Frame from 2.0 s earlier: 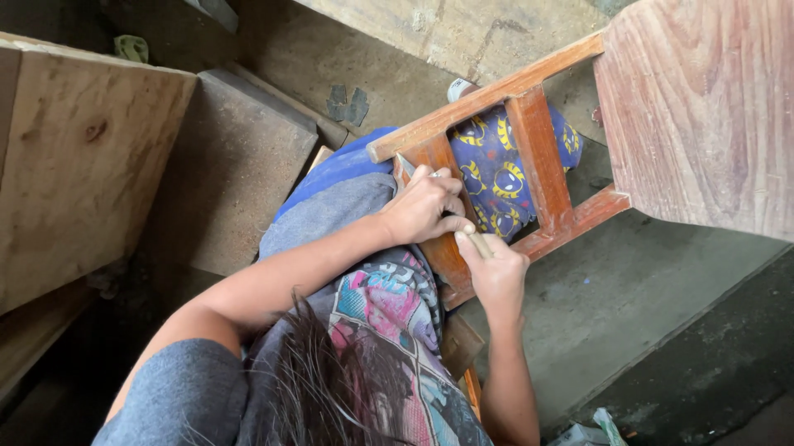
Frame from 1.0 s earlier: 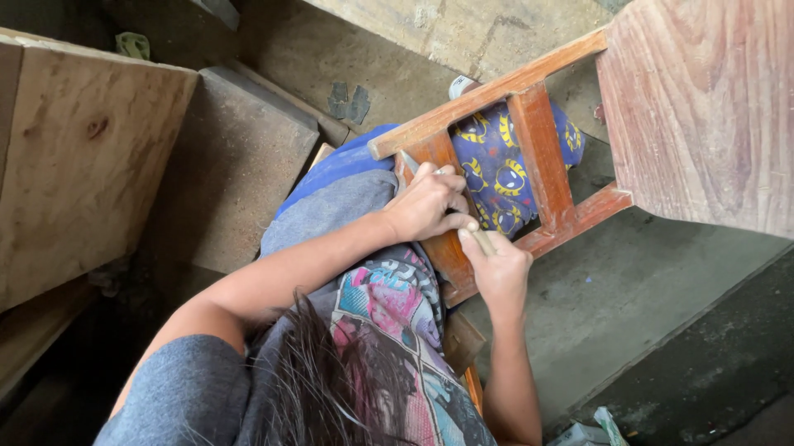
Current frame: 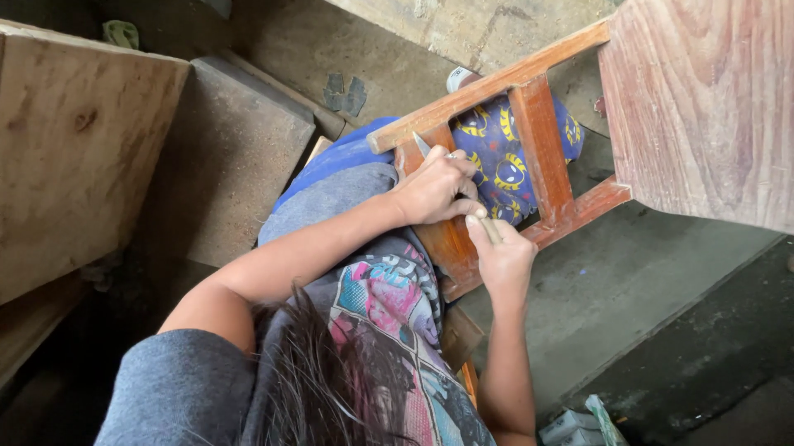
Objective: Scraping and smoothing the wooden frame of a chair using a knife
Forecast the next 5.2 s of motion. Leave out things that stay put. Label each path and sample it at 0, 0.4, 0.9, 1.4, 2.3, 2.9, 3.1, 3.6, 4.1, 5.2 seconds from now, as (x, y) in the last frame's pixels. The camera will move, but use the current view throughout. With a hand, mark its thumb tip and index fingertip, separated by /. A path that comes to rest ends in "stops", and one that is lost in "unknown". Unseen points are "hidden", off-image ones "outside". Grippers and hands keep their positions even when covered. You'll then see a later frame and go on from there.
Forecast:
knife with pale handle: (459, 191) (460, 191) (446, 197) (449, 195) (457, 190) (446, 199) (448, 198) (440, 199) (437, 202) (451, 197)
left hand: (484, 217)/(464, 207) (484, 218)/(464, 207) (470, 225)/(450, 215) (474, 223)/(456, 212) (482, 221)/(463, 211) (471, 228)/(452, 216) (473, 231)/(452, 217) (466, 229)/(447, 218) (464, 229)/(443, 216) (474, 229)/(455, 214)
right hand: (469, 226)/(479, 230) (470, 222)/(477, 232) (454, 233)/(463, 238) (473, 228)/(470, 223) (479, 226)/(475, 224) (470, 231)/(468, 233) (469, 233)/(467, 231) (463, 232)/(462, 231) (462, 231)/(463, 229) (471, 229)/(471, 226)

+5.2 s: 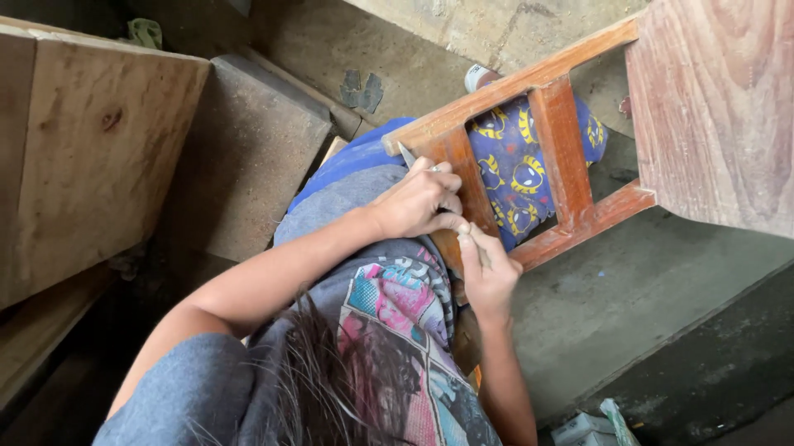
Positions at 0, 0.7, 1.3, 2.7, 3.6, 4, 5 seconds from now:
knife with pale handle: (444, 204) (439, 200) (429, 200) (423, 200) (441, 188) (500, 157) (518, 130)
left hand: (467, 236)/(449, 222) (464, 231)/(447, 218) (456, 230)/(439, 217) (446, 229)/(429, 216) (467, 214)/(448, 206) (518, 181)/(501, 171) (536, 137)/(525, 136)
right hand: (465, 236)/(465, 233) (461, 233)/(462, 228) (454, 230)/(454, 224) (444, 230)/(445, 224) (464, 218)/(465, 214) (514, 188)/(516, 187) (549, 137)/(549, 133)

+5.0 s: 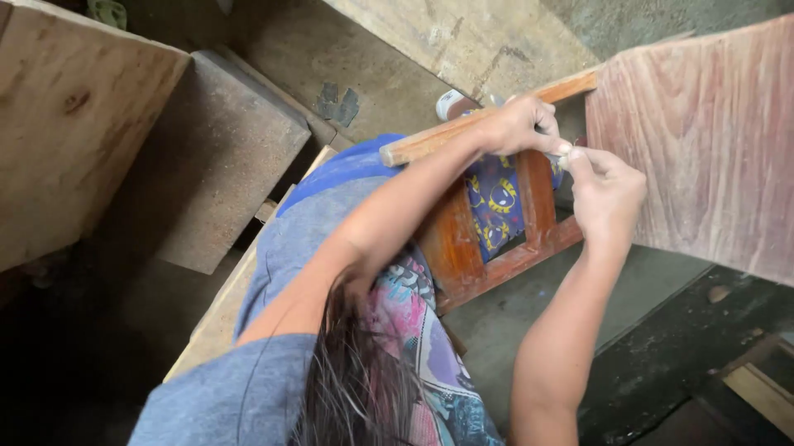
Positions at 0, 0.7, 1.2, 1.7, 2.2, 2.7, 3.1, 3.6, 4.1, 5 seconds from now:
knife with pale handle: (546, 146) (469, 193) (424, 201) (476, 195) (465, 240) (496, 228) (497, 213) (514, 224) (501, 220) (477, 212)
wooden chair: (595, 173) (595, 173) (595, 173) (595, 173) (595, 173) (595, 173) (587, 225) (576, 225) (579, 227) (595, 208)
left hand: (563, 155)/(550, 152) (492, 218)/(476, 206) (447, 222)/(432, 217) (495, 226)/(479, 215) (500, 249)/(504, 240) (434, 165)/(429, 126) (495, 137)/(497, 148) (480, 132)/(478, 166) (469, 121)/(473, 171) (503, 199)/(484, 160)
right hand: (577, 157)/(576, 153) (492, 221)/(489, 211) (449, 225)/(441, 217) (493, 227)/(493, 217) (468, 257)/(474, 246) (493, 241)/(499, 217) (491, 223)/(495, 216) (509, 230)/(506, 237) (505, 222)/(497, 224) (472, 218)/(477, 228)

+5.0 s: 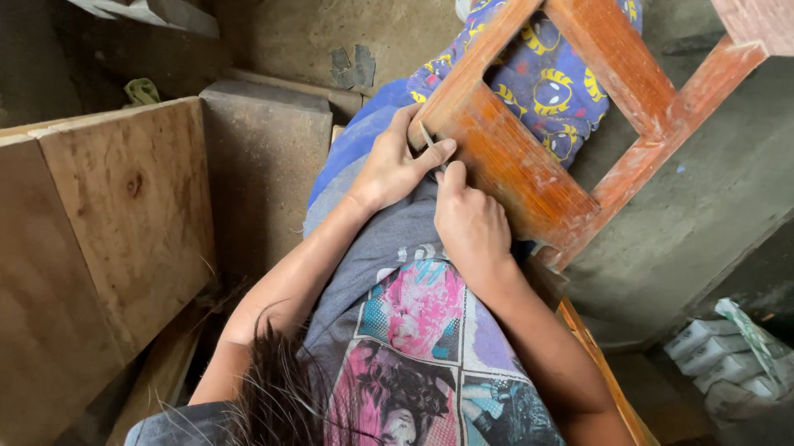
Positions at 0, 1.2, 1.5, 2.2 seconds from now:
knife with pale handle: (445, 170) (469, 147) (467, 148) (463, 166)
wooden chair: (614, 72) (614, 47) stops
left hand: (457, 144)/(430, 108) (458, 122)/(420, 115) (453, 123)/(418, 117) (448, 133)/(419, 118)
right hand: (441, 180)/(455, 186) (458, 148)/(487, 165) (454, 151)/(485, 167) (443, 168)/(471, 176)

